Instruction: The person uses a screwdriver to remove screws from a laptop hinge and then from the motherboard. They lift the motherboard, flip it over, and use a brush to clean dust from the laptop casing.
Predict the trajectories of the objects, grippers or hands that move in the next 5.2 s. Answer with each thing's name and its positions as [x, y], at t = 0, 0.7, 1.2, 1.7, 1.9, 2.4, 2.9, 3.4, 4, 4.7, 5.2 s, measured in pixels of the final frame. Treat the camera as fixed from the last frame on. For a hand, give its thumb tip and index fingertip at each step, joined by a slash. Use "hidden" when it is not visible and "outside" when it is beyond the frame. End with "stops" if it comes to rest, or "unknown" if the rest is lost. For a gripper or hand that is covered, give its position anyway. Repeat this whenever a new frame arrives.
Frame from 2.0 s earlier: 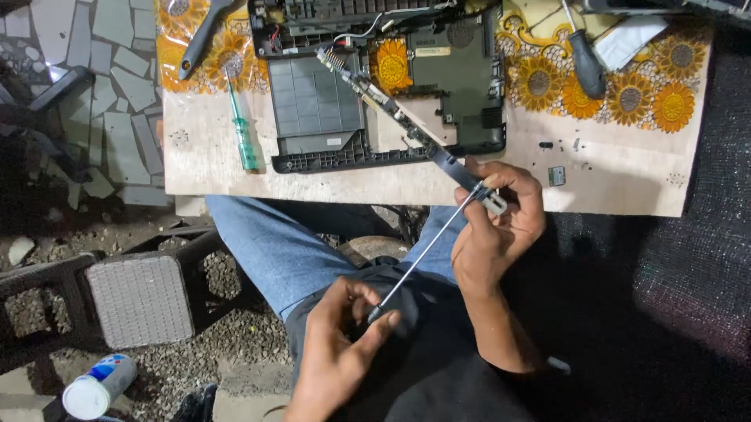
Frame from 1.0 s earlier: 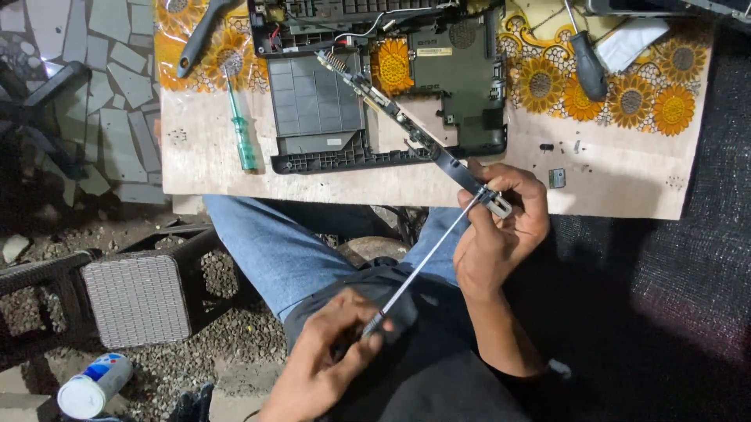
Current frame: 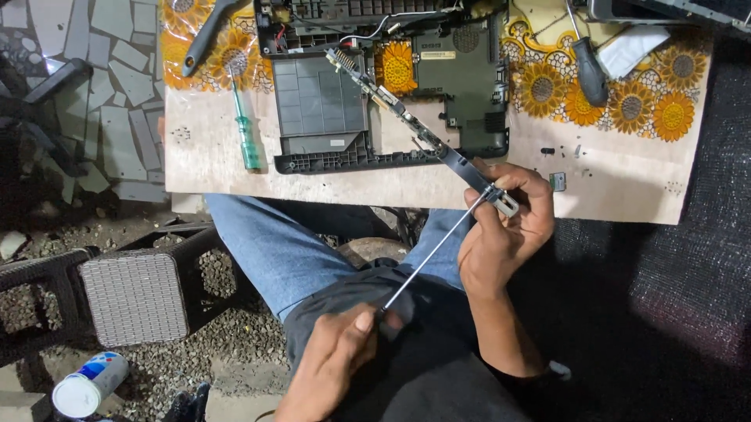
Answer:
long screwdriver with black and blue handle: [415, 274] [411, 275] [402, 274] [403, 275] [402, 276] [400, 270] [402, 270] [399, 271] [399, 280] stops
left hand: [369, 311]/[400, 333] [390, 316]/[379, 325] [363, 317]/[370, 328] [365, 318]/[372, 329] [373, 324]/[362, 325] [361, 315]/[360, 309] [366, 318]/[370, 303] [370, 319]/[365, 309] [362, 322]/[373, 340] [359, 324]/[377, 331] [363, 317]/[378, 335]
right hand: [470, 197]/[502, 184] [461, 200]/[499, 197] [460, 200]/[497, 195] [457, 202]/[495, 195] [459, 199]/[499, 195] [459, 200]/[496, 193] [459, 201]/[496, 192] [455, 201]/[483, 193] [456, 201]/[486, 196] [459, 200]/[489, 195] [462, 202]/[494, 196]

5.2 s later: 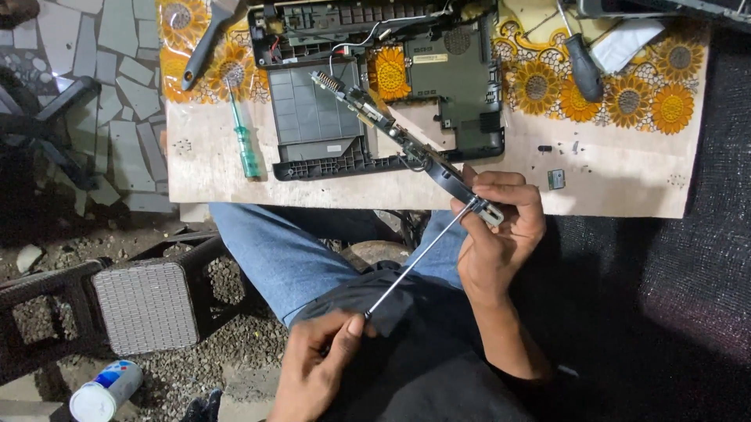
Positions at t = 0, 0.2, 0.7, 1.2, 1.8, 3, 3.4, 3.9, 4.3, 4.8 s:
long screwdriver with black and blue handle: [399, 280] [396, 277] [386, 273] [399, 281] [398, 281] [396, 287] [400, 294] [403, 293] [401, 275] [426, 273]
left hand: [361, 320]/[377, 337] [370, 323]/[360, 327] [353, 314]/[345, 297] [358, 326]/[381, 311] [376, 326]/[364, 330] [353, 335]/[369, 336] [371, 349]/[369, 341] [383, 346]/[363, 349] [370, 315]/[360, 324] [388, 307]/[421, 322]

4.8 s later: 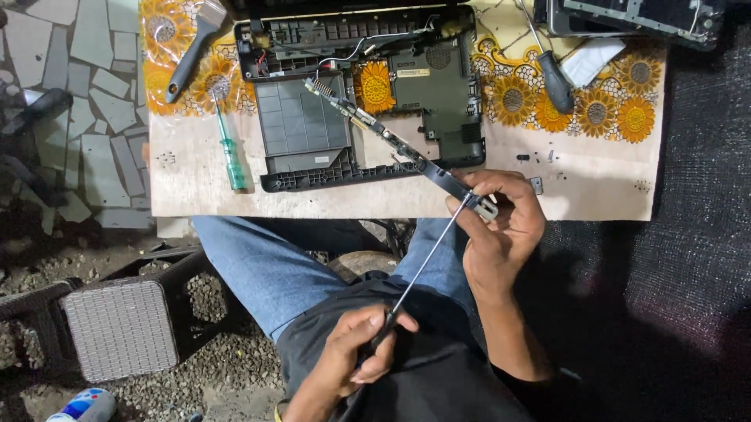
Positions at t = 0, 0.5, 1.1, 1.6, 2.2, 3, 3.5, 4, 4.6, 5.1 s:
long screwdriver with black and blue handle: [417, 278] [408, 266] [416, 269] [412, 283] [403, 267] [403, 262] [407, 270] [398, 260] [418, 272] [409, 269]
left hand: [381, 313]/[413, 326] [389, 303]/[377, 317] [385, 312]/[388, 320] [385, 351]/[397, 339] [383, 303]/[368, 312] [380, 303]/[371, 287] [374, 309]/[378, 324] [364, 294]/[354, 298] [395, 329]/[410, 324] [382, 310]/[370, 297]
right hand: [450, 203]/[480, 193] [455, 199]/[483, 189] [464, 195]/[493, 182] [458, 195]/[488, 184] [452, 199]/[480, 190] [456, 195]/[484, 187] [457, 192]/[486, 180] stops

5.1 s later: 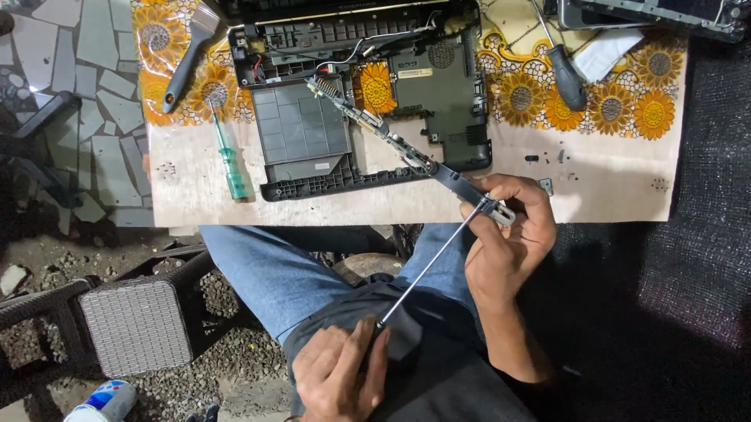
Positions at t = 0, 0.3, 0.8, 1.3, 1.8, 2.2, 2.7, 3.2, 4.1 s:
long screwdriver with black and blue handle: [412, 288] [402, 283] [415, 298] [412, 289] [410, 287] [397, 284] [406, 288] [406, 292] [392, 291]
laptop motherboard with cooling fan: [410, 151] [409, 155] [407, 157] [407, 155] [408, 153] [407, 155] [404, 158] [404, 158] [392, 166]
left hand: [384, 330]/[372, 317] [362, 317]/[357, 319] [377, 358]/[404, 321] [385, 335]/[391, 348] [389, 332]/[385, 327] [361, 320]/[353, 314] [369, 333]/[384, 327] [377, 346]/[375, 325] [373, 335]/[363, 338]
right hand: [465, 210]/[494, 195] [463, 214]/[494, 202] [461, 215]/[490, 204] [460, 211]/[491, 198] [463, 211]/[491, 198] [461, 218]/[490, 205] [459, 218]/[486, 207] [457, 217]/[486, 207] [445, 224]/[475, 217]

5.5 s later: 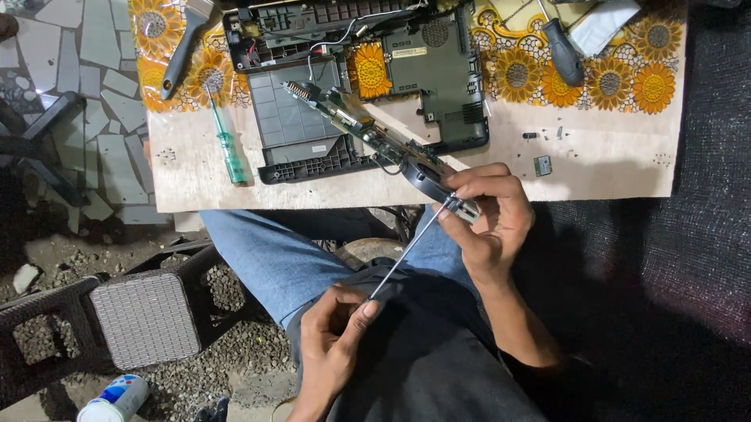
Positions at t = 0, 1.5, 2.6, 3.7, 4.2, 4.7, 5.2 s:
long screwdriver with black and blue handle: [393, 271] [384, 274] [379, 265] [398, 286] [405, 281] [397, 277] [394, 280]
laptop motherboard with cooling fan: [383, 144] [388, 149] [386, 131] [403, 173] [417, 140] [411, 134] [412, 142]
left hand: [376, 303]/[368, 313] [351, 309]/[351, 313] [347, 299]/[341, 300] [364, 318]/[356, 324] [373, 315]/[366, 322] [368, 312]/[358, 320] [360, 311]/[356, 314]
right hand: [441, 207]/[464, 194] [465, 194]/[455, 186] [472, 197]/[462, 178] [481, 222]/[478, 208] [499, 206]/[493, 206] [492, 213]/[480, 184] [491, 242]/[484, 213]

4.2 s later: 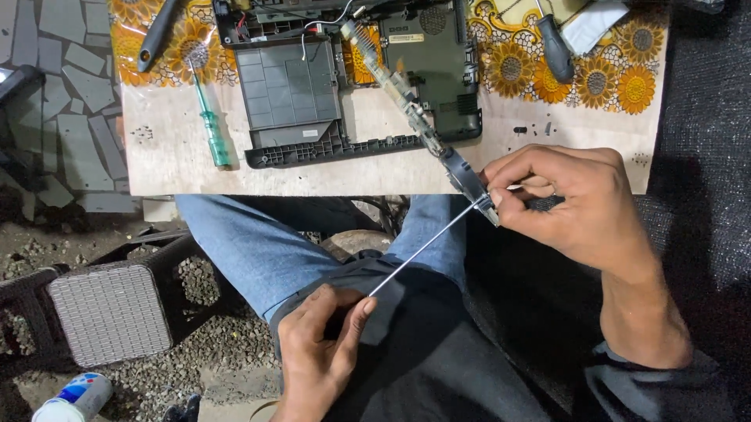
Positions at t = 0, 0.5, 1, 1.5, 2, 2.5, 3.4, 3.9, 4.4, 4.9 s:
long screwdriver with black and blue handle: [401, 267] [393, 264] [390, 266] [390, 267] [388, 265] [388, 264] [383, 258] [380, 258] [378, 252] [387, 254]
laptop motherboard with cooling fan: [420, 122] [414, 116] [414, 124] [422, 119] [420, 117] [406, 125] [405, 117] [407, 122] [410, 113] [419, 115]
left hand: [369, 302]/[361, 309] [364, 299]/[353, 307] [356, 298]/[351, 301] [359, 296]/[351, 298] [356, 299]/[350, 301] [353, 298]/[345, 302] [345, 293]/[337, 289] [342, 291]/[332, 289] [344, 283]/[328, 282] [354, 281]/[338, 285]
right hand: [500, 192]/[495, 192] [493, 199]/[483, 169] [492, 228]/[486, 198] [490, 224]/[493, 192] [480, 217]/[485, 193] [478, 193]/[477, 180] [482, 178]/[475, 175] [478, 194]/[477, 185] [483, 184]/[481, 175] [496, 190]/[491, 183]

